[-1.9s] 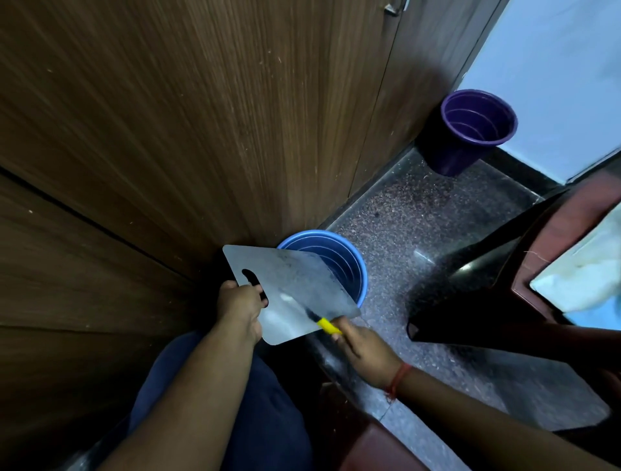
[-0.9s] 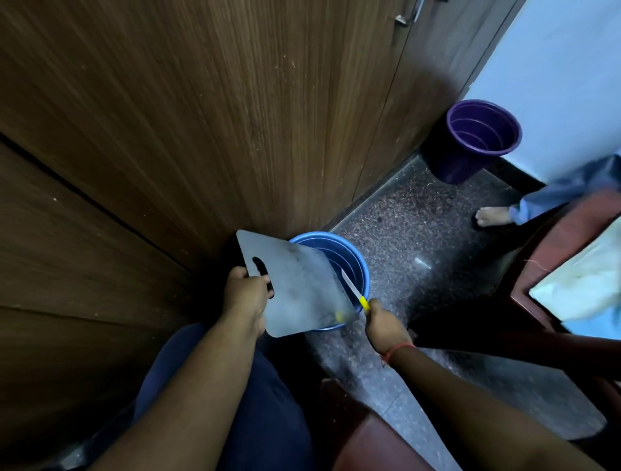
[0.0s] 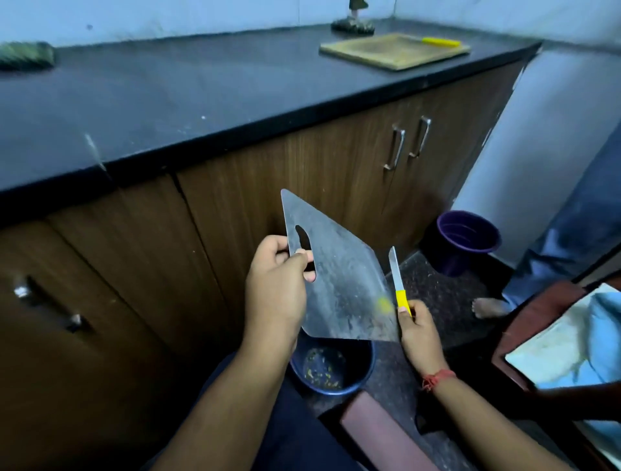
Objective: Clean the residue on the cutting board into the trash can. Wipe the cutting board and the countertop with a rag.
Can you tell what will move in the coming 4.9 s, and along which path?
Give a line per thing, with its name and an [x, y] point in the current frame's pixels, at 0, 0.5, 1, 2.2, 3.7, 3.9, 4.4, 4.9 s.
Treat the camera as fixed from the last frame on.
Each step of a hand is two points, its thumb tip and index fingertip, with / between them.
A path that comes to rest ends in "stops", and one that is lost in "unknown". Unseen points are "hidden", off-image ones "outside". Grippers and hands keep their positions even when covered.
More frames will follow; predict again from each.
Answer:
steel cutting board: [340, 277] [261, 193] outside outside outside stops
yellow-handled knife: [400, 287] [383, 214] [110, 55] outside outside stops
green striped rag: [26, 55] [26, 55] [26, 55] [26, 55] [3, 33] outside outside outside
left hand: [301, 251]/[309, 247] [118, 112]/[132, 108] outside outside outside outside outside outside
right hand: [400, 309]/[397, 314] [382, 240]/[376, 243] [135, 98]/[135, 112] [15, 91]/[12, 90] [5, 17]/[11, 25] outside outside outside

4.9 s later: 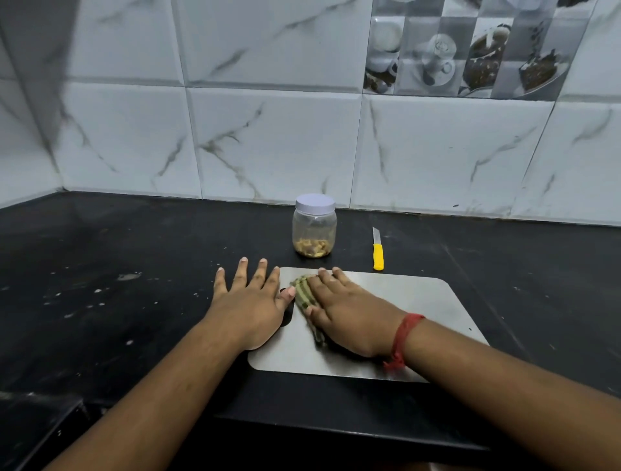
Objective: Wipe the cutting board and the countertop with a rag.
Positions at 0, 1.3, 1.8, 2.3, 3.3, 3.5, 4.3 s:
green striped rag: [310, 309] [435, 335] [415, 325] [399, 314] [383, 316] [341, 330] [315, 282]
right hand: [312, 303]/[312, 271] [436, 332]/[430, 293] [420, 324]/[413, 286] [406, 314]/[399, 280] [384, 320]/[380, 281] [350, 333]/[342, 290] [315, 282]/[319, 257]

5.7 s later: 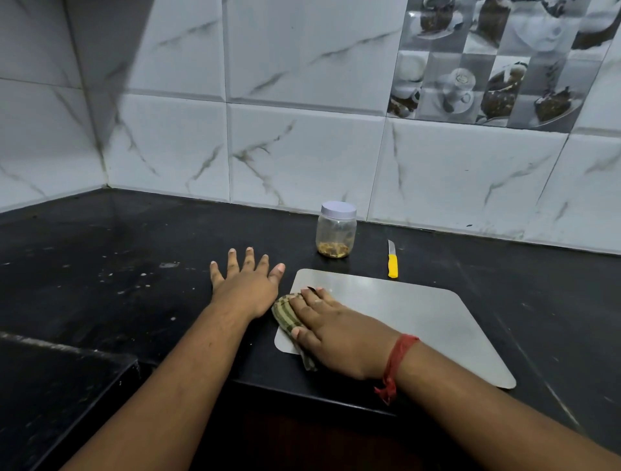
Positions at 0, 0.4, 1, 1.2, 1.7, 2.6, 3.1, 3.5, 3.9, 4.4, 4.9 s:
green striped rag: [290, 321] [296, 329] [310, 331] [334, 315] [331, 283] [368, 302] [387, 314] [425, 298] [450, 326] [440, 337] [335, 348]
left hand: [279, 264]/[264, 252] [277, 262]/[261, 252] [280, 263]/[265, 253] [284, 265]/[268, 253] [294, 269]/[280, 254] [301, 274]/[285, 257] [331, 277]/[321, 245] [331, 283]/[319, 250] [331, 282]/[316, 251] [326, 282]/[315, 252] [321, 277]/[309, 252]
right hand: [297, 323]/[294, 289] [301, 335]/[293, 297] [319, 334]/[311, 296] [334, 319]/[333, 286] [328, 285]/[333, 264] [368, 307]/[372, 280] [391, 315]/[395, 288] [425, 300]/[430, 279] [439, 329]/[449, 302] [433, 342]/[442, 308] [339, 354]/[331, 310]

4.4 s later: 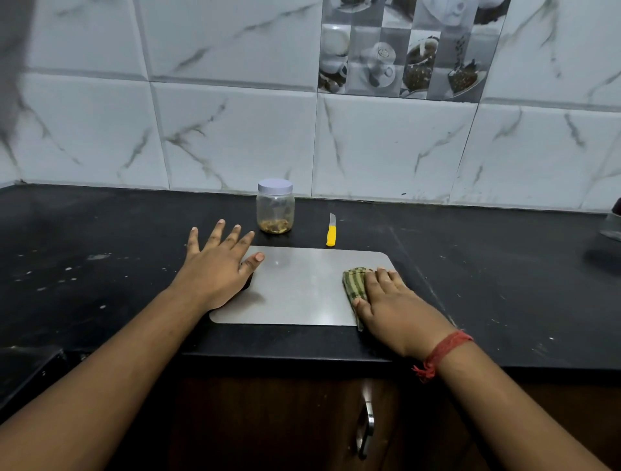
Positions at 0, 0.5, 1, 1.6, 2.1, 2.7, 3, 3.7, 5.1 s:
steel cutting board: [314, 284] [314, 284] [314, 284] [314, 284] [314, 284] [314, 284] [314, 284] [313, 285] [201, 262]
green striped rag: [357, 288] [260, 308] [366, 294] [366, 256] [370, 222] [346, 204] [348, 207] [358, 214] [358, 214]
left hand: [259, 254]/[251, 228] [254, 250]/[245, 229] [255, 250]/[244, 229] [254, 249]/[244, 228] [256, 245]/[250, 220] [279, 217]/[269, 195] [280, 221]/[267, 200] [246, 276]/[238, 273] [80, 274]/[88, 243]
right hand: [357, 295]/[367, 266] [270, 316]/[264, 278] [377, 299]/[377, 268] [368, 261]/[376, 244] [382, 231]/[378, 226] [353, 210]/[353, 202] [344, 199]/[358, 192] [379, 312]/[378, 277] [276, 256]/[282, 245]

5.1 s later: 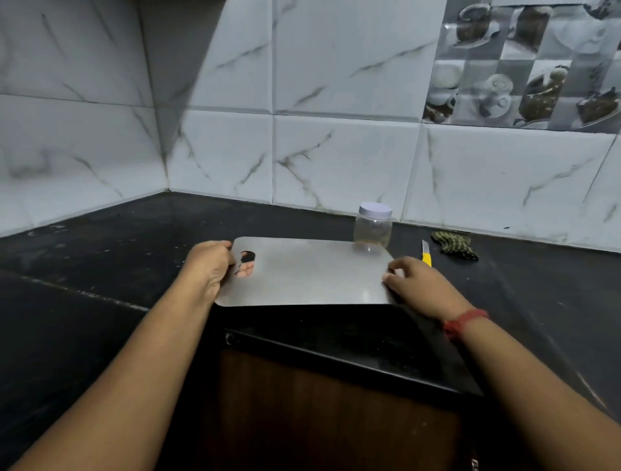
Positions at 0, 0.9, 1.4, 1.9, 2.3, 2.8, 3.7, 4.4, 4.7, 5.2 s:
steel cutting board: [312, 272] [234, 281] [248, 275] stops
green striped rag: [454, 245] [454, 245] [454, 245] [445, 239] [444, 238] [489, 295] [475, 289] [578, 356] [555, 357] [495, 315]
left hand: [228, 269]/[235, 245] [187, 269]/[178, 250] [360, 263]/[343, 234] [394, 254]/[380, 226] [397, 254]/[381, 231] [399, 254]/[382, 231] [434, 281]/[415, 250] [429, 283]/[409, 255] [425, 281]/[405, 255] [416, 272]/[397, 250]
right hand: [383, 276]/[386, 267] [301, 268]/[303, 261] [400, 253]/[405, 244] [448, 250]/[453, 237] [453, 243]/[452, 241] [502, 302]/[510, 303] [470, 304]/[472, 281] [560, 379]/[548, 336] [531, 382]/[517, 336] [470, 336]/[477, 304]

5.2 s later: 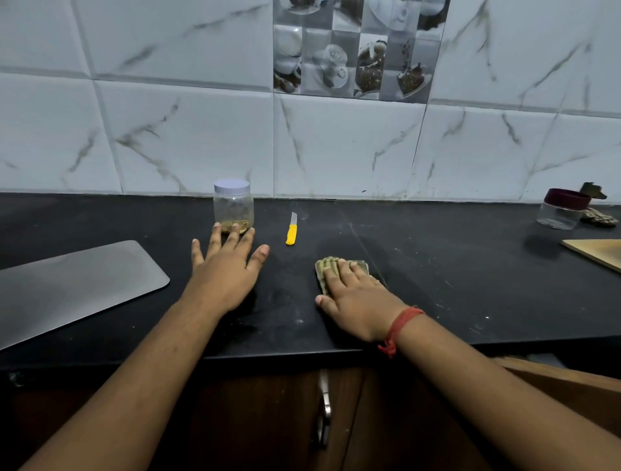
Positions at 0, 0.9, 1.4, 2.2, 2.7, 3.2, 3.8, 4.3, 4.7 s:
green striped rag: [338, 272] [302, 257] [284, 304] [288, 248] [263, 241] [249, 257] [226, 305] [166, 301] [140, 284]
left hand: [264, 245]/[250, 226] [259, 246]/[247, 230] [259, 245]/[247, 229] [219, 248]/[211, 233] [216, 247]/[208, 233] [209, 245]/[201, 231] [152, 239]/[136, 218] [119, 249]/[102, 227] [112, 246]/[100, 228]
right hand: [317, 297]/[326, 265] [303, 272]/[301, 252] [283, 336]/[276, 295] [271, 263]/[280, 243] [242, 257]/[252, 236] [244, 276]/[247, 251] [235, 335]/[223, 296] [181, 334]/[164, 299] [149, 312]/[139, 282]

